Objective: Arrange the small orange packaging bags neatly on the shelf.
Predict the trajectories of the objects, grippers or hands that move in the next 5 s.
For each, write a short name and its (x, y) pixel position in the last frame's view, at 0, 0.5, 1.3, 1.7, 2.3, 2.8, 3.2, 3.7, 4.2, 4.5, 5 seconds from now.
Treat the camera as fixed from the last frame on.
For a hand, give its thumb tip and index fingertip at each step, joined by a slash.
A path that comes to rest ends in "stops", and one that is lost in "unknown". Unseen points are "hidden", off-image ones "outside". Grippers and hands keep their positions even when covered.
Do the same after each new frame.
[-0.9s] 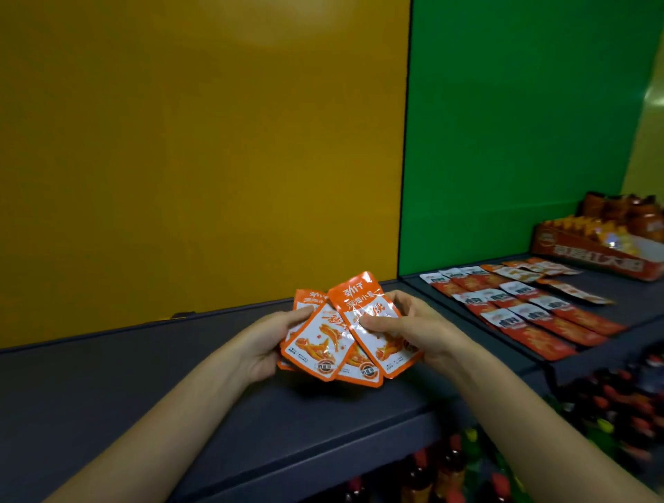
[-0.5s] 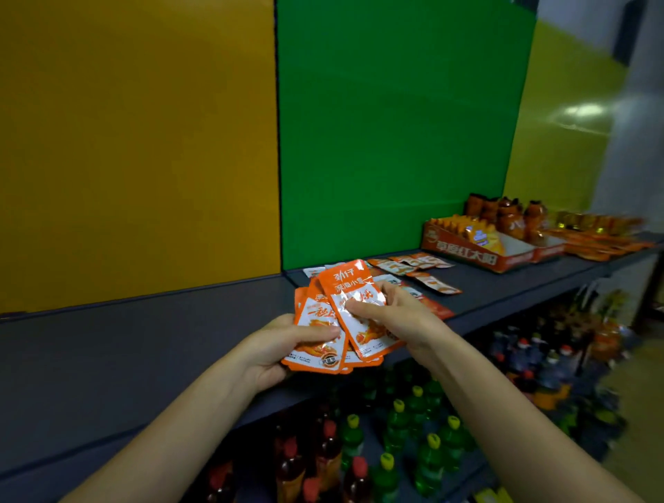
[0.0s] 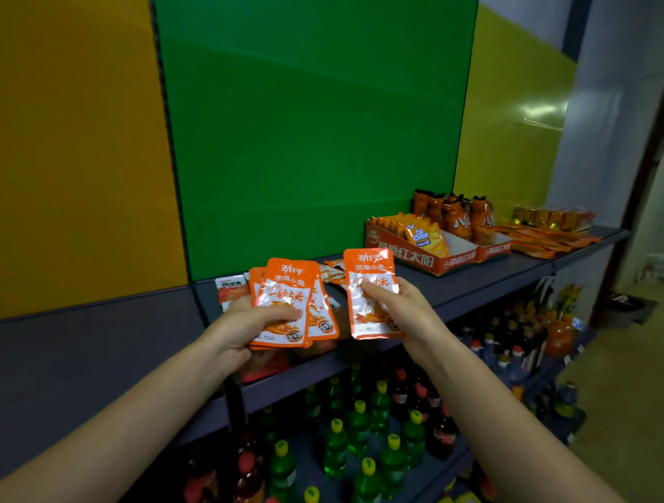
stack of small orange snack packets: (282, 305) (308, 260) (363, 261) (346, 271) (365, 280) (378, 280) (349, 281) (350, 289) (404, 294) (411, 290) (413, 299)
small orange snack packet: (371, 294) (394, 281) (405, 270) stops
small orange snack packet: hidden hidden (383, 260) (402, 269) (411, 272) (416, 267) stops
small orange snack packet: hidden hidden hidden hidden hidden (381, 277) (392, 278) (383, 301) (379, 306) (377, 309) (373, 313)
small orange snack packet: hidden hidden hidden hidden hidden hidden (348, 274) (350, 281) (413, 269) (432, 284) (430, 288)
left hand: (301, 317)/(299, 303) (324, 269)/(319, 261) (376, 266)/(370, 257) (365, 269)/(351, 267) (383, 280)/(366, 274) (395, 270)/(377, 266) (357, 265)/(352, 270) (351, 276)/(354, 284) (397, 266)/(400, 267) (407, 273)/(403, 273) (407, 275)/(383, 265)
right hand: (360, 281)/(362, 282) (388, 275)/(394, 279) (371, 247)/(378, 260) (403, 259)/(412, 272) (408, 255)/(406, 265) (386, 268)/(383, 281) (393, 270)/(395, 286) (381, 287)/(399, 294) (418, 257)/(428, 276) (430, 274)/(451, 283) (432, 275)/(438, 279)

